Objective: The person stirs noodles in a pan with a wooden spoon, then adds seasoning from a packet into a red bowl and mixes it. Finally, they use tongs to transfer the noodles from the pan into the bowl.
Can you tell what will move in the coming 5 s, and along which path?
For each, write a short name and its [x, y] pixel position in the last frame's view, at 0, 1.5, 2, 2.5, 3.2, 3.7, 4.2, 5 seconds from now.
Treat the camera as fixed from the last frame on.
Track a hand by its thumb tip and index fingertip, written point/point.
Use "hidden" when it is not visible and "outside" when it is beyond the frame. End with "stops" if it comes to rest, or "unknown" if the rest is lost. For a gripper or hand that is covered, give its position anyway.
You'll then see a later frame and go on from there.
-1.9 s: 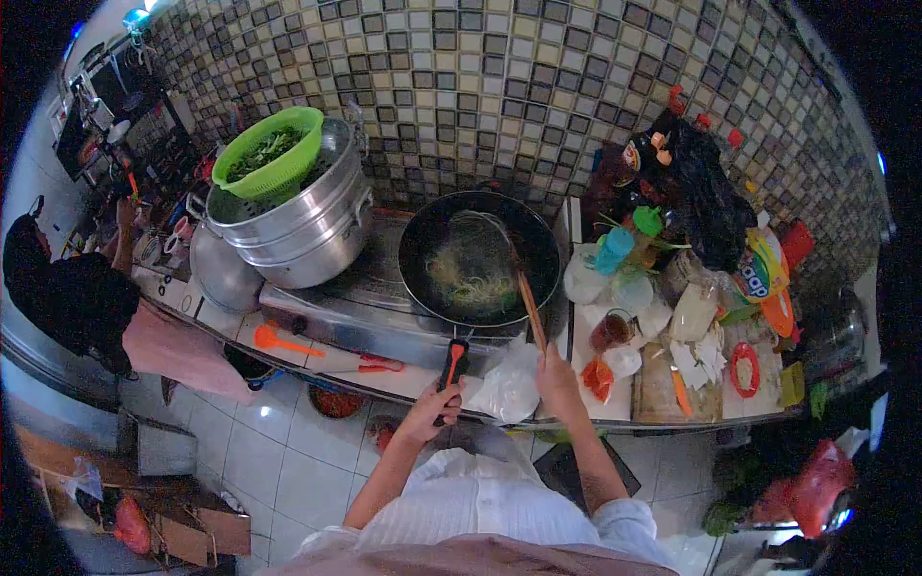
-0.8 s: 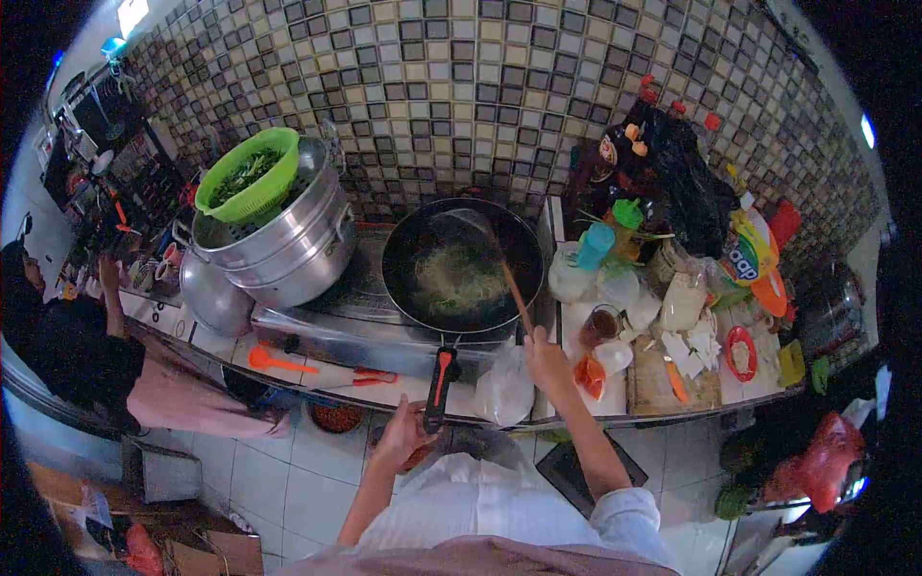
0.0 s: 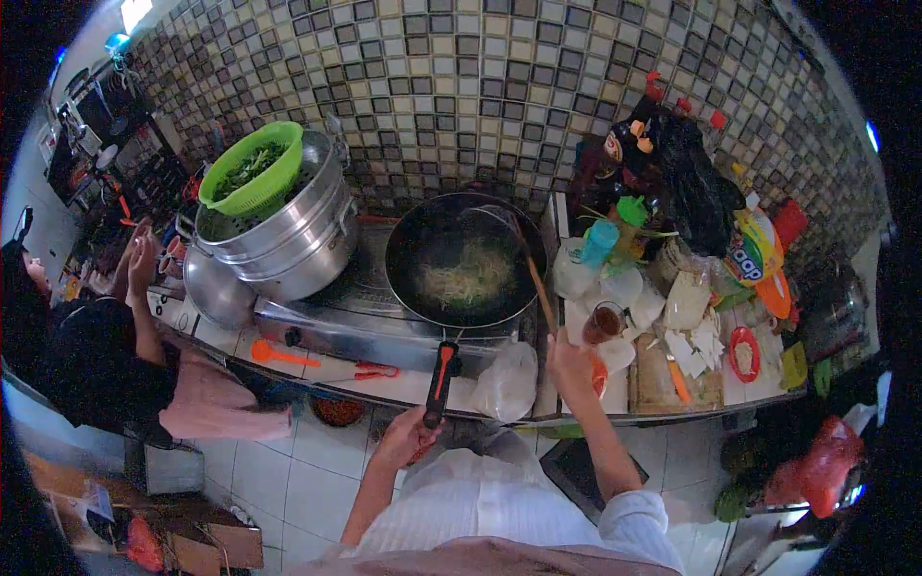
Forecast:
wire skimmer with wooden handle: [530, 265] [484, 273] [509, 284] [513, 295] stops
red bowl with noodles: [743, 354] [743, 354] [743, 354] [743, 354] [747, 357] [775, 385] [754, 363] [758, 361]
empty red plastic bowl: hidden hidden hidden hidden [755, 339] [757, 350] [709, 379] [675, 403]
left hand: [419, 404]/[432, 410] [418, 397]/[450, 399] [485, 412]/[504, 414] [644, 440]/[637, 442] [733, 376]/[725, 373] [740, 357]/[736, 342] [681, 402]/[671, 389] [646, 427]/[638, 417]
right hand: [548, 341]/[563, 328] [496, 362]/[521, 359] [524, 337]/[512, 344] [751, 380]/[750, 381] [757, 372]/[754, 375] [780, 406]/[779, 406] [763, 389]/[759, 390] [683, 393]/[688, 381]

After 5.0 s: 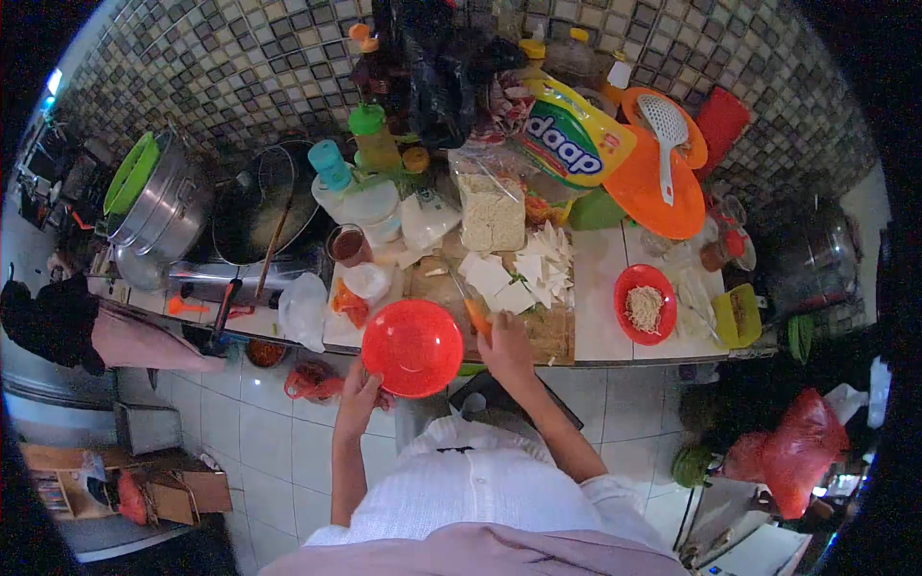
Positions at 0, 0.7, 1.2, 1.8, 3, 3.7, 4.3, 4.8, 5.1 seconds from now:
empty red plastic bowl: [412, 347] [444, 322] [453, 314] stops
knife with orange handle: [470, 304] [568, 304] [584, 292] stops
left hand: [379, 371]/[379, 356] [410, 345]/[405, 327] [394, 358]/[393, 347] [400, 342]/[403, 341] [414, 348]/[398, 369] [434, 364]/[428, 389] [356, 323]/[361, 340] [302, 304]/[303, 298] [306, 303]/[308, 290]
right hand: [480, 336]/[492, 321] [567, 343]/[577, 332] [579, 326]/[594, 314] [576, 330]/[582, 331] [419, 347]/[436, 364] [430, 368]/[431, 380] [512, 328]/[510, 339] [498, 311]/[501, 312] [463, 311]/[464, 309]

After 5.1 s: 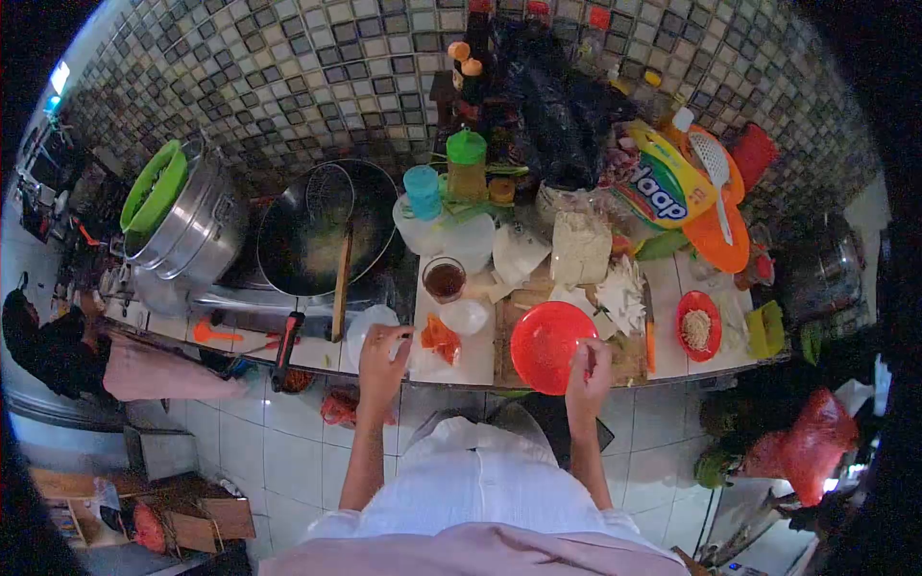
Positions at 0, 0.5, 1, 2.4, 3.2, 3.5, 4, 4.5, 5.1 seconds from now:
plastic packet of orange seasoning: [439, 340] [438, 341] [437, 355] [489, 355] [524, 345] [524, 339] [528, 337] stops
left hand: [408, 343]/[409, 330] [427, 329]/[431, 321] [426, 336]/[424, 335] [512, 361]/[511, 354] [539, 362]/[527, 335] [547, 349]/[533, 334] stops
right hand: [584, 347]/[583, 345] [568, 348]/[568, 343] [530, 371]/[533, 356] [558, 383]/[569, 358] [617, 360]/[623, 352] stops

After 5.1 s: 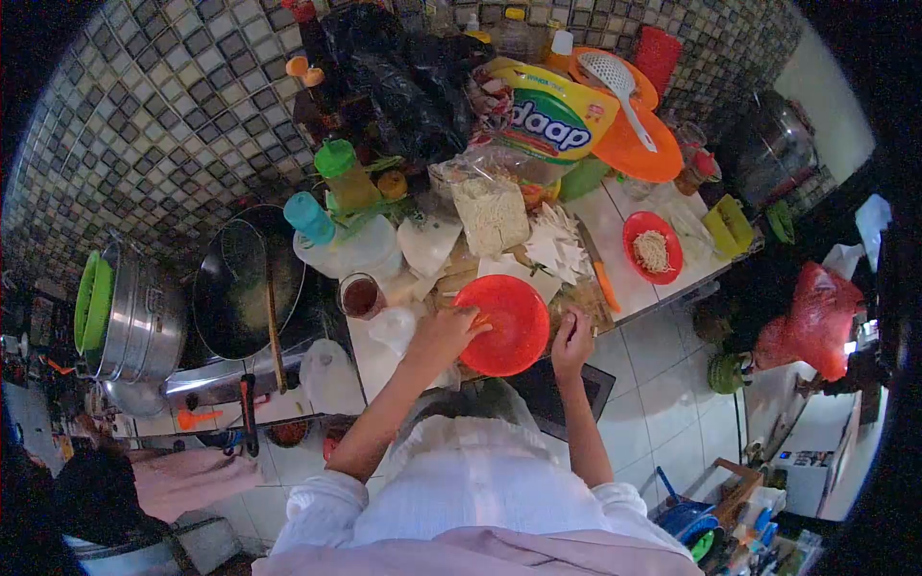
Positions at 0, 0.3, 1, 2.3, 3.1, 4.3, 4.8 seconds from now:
plastic packet of orange seasoning: [474, 321] [473, 321] [473, 322] [473, 321] [476, 322] [467, 333] [425, 342]
left hand: [488, 327]/[472, 315] [485, 329]/[469, 316] [468, 332]/[473, 310] [463, 330]/[473, 304] [464, 331]/[475, 305] [466, 339]/[471, 315] [435, 342]/[438, 326]

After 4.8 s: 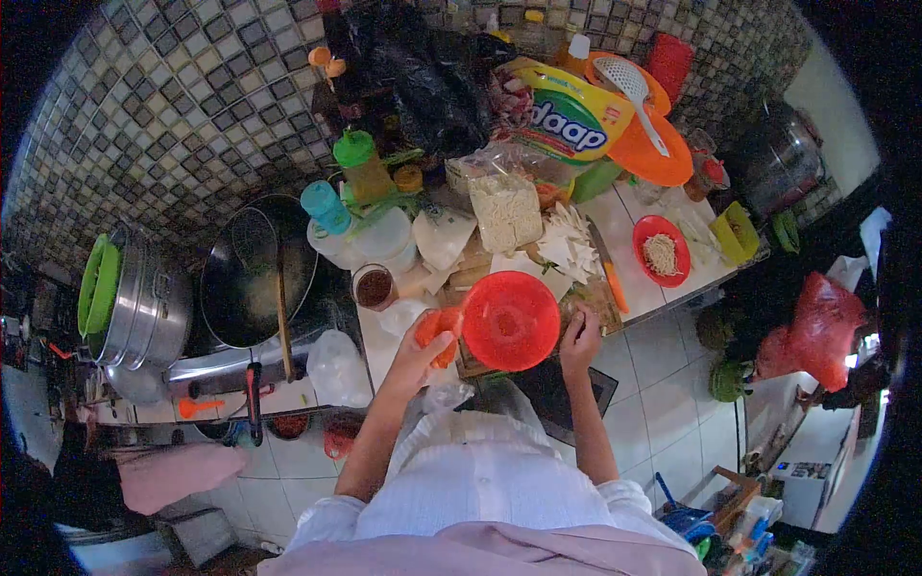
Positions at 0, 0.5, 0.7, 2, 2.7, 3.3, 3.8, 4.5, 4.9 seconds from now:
plastic packet of orange seasoning: [438, 334] [404, 352] [391, 359] [385, 369] [392, 358] stops
left hand: [449, 335]/[452, 319] [387, 349]/[400, 334] [388, 361]/[384, 345] [391, 383]/[377, 369] [391, 374]/[378, 365] [386, 364]/[379, 367] [390, 418]/[386, 422] [426, 489]/[412, 481] [449, 510]/[445, 505]
right hand: [580, 313]/[580, 305] [580, 314]/[579, 307] [576, 315]/[578, 306] [577, 314]/[579, 305] [578, 315]/[579, 306] [577, 315]/[579, 306] [582, 369]/[580, 364] [575, 474]/[576, 470] [568, 464]/[571, 463]

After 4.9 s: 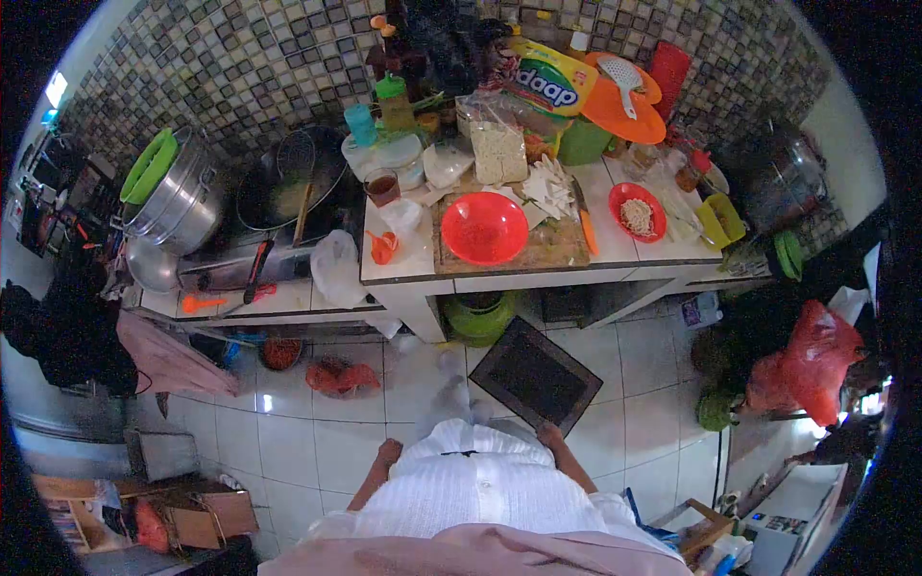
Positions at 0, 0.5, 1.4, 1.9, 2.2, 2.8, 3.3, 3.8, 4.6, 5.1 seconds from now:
oil squeeze bottle with green cap: [395, 105] [395, 105] [395, 105] [395, 105] [395, 105] [395, 105] [393, 99] [415, 105] [546, 197] [534, 196]
left hand: [406, 451]/[403, 446] [396, 408]/[392, 403] [377, 266]/[376, 252] [374, 270]/[374, 253] [371, 266]/[368, 260] [355, 261]/[351, 259] [339, 260]/[334, 256] [343, 245]/[338, 241] [353, 241]/[349, 237] [345, 240]/[341, 240]
right hand: [534, 430]/[537, 431] [527, 377]/[529, 388] [523, 233]/[532, 229] [527, 234]/[537, 226] [527, 233]/[537, 225] [416, 137]/[431, 120] [381, 101]/[409, 81] [408, 106]/[423, 80] [542, 215]/[535, 187] [529, 214]/[512, 196]

